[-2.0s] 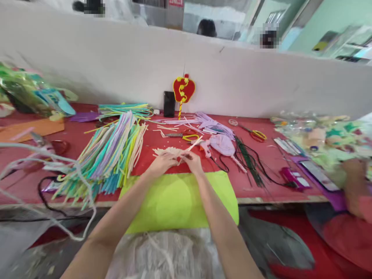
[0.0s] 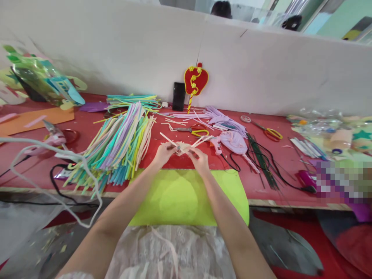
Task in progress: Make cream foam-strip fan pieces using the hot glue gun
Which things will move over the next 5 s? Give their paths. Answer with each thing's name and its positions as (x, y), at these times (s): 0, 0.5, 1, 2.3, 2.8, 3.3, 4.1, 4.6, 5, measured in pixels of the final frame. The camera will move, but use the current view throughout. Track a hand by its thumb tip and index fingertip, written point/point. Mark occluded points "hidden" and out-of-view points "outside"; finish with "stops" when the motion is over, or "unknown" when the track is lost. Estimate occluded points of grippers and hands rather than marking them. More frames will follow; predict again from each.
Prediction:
cream fan-shaped strip piece: (183, 147) (183, 147) (180, 149) (178, 139) (192, 136) (193, 136) (188, 135) stops
V-bent cream strip: (188, 150) (188, 151) (192, 147) (184, 153) (195, 144) stops
left hand: (180, 148)/(179, 148) (182, 149)/(180, 148) (169, 148)/(165, 144) (168, 143)/(164, 139) (156, 133)/(163, 132) (189, 144)/(187, 143) (185, 143)/(182, 142) (185, 143)/(183, 143) (174, 136)/(176, 139)
right hand: (188, 153)/(187, 149) (194, 148)/(197, 146) (198, 142)/(196, 143) (189, 145)/(186, 148) (200, 142)/(197, 142) (200, 141)/(198, 140) (195, 143)/(194, 141) (194, 143)/(193, 143) (194, 143)/(193, 144)

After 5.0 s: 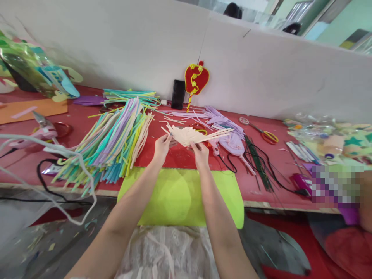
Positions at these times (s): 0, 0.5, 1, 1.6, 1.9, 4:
cream fan-shaped strip piece: (187, 136) (185, 137) (184, 137) (184, 140) (178, 143) (179, 145)
V-bent cream strip: (192, 144) (191, 144) (190, 144) (190, 146) (185, 148) (181, 147)
pink hot glue gun with orange trigger: (214, 146) (214, 146) (214, 146) (214, 146) (214, 146) (225, 138)
left hand: (172, 134)/(174, 137) (174, 136)/(174, 134) (179, 139)/(177, 137) (179, 141)/(177, 139) (169, 142)/(170, 142) (178, 165)/(181, 153)
right hand: (193, 143)/(191, 144) (191, 143)/(190, 144) (190, 144)/(188, 142) (192, 143)/(191, 143) (187, 145)/(186, 147) (216, 143)/(224, 146)

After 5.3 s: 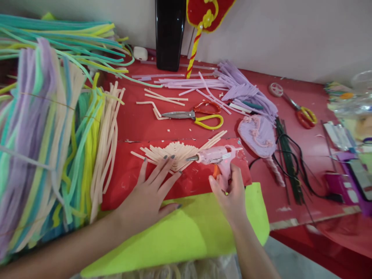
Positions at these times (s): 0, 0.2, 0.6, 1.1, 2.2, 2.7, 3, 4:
pink hot glue gun with orange trigger: (221, 158) (225, 163) (228, 165) (214, 170) (218, 168) (222, 167) (224, 166) (233, 162)
left hand: (178, 201)/(180, 173) (177, 199)/(178, 173) (176, 197)/(177, 180) (173, 186)/(178, 168) stops
right hand: (209, 177)/(220, 167) (216, 178)/(228, 172) (217, 179)/(232, 172) (212, 184)/(224, 175) (215, 183)/(226, 174) (219, 182)/(230, 173) (221, 182)/(232, 173) (228, 178)/(240, 170)

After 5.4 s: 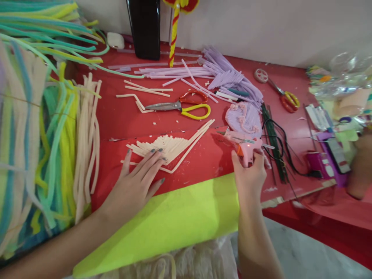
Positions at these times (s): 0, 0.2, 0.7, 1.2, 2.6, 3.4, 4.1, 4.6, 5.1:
V-bent cream strip: (176, 167) (176, 167) (176, 167) (171, 163) (174, 158) stops
left hand: (160, 179)/(166, 160) (157, 178)/(165, 165) (149, 175)/(162, 169) (147, 172)/(162, 165) (168, 163)/(172, 161) (168, 163)/(170, 162) (169, 163)/(170, 160) stops
right hand: (234, 153)/(250, 149) (237, 151)/(253, 148) (198, 136)/(190, 134) (190, 144)/(185, 140) (186, 150)/(178, 147) (186, 149)/(178, 147) (197, 140)/(192, 139) (197, 140)/(190, 139) (185, 151)/(180, 150)

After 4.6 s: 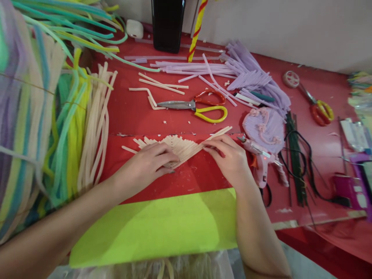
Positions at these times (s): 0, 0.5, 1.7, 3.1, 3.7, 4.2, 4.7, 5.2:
left hand: (175, 166)/(179, 163) (174, 165)/(178, 163) (174, 165)/(176, 163) (173, 165)/(176, 163) (172, 164)/(184, 154) (172, 164)/(182, 156) stops
right hand: (209, 146)/(202, 145) (195, 157)/(189, 155) (211, 148)/(204, 150) (211, 159)/(199, 167) (189, 162)/(184, 158) (190, 158)/(184, 157) (190, 161)/(184, 160) (197, 156)/(192, 156)

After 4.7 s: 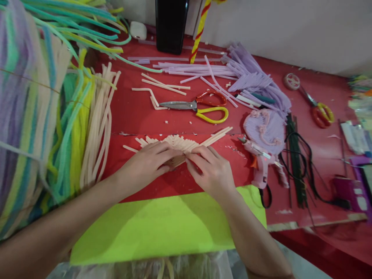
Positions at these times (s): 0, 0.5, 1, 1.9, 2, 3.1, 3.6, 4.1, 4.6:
right hand: (191, 160)/(185, 160) (199, 155)/(193, 155) (190, 158)/(185, 154) (190, 157)/(185, 157) (190, 157)/(186, 157) (201, 152)/(199, 149) (199, 153)/(197, 149) (216, 143)/(207, 143) (214, 144)/(207, 143)

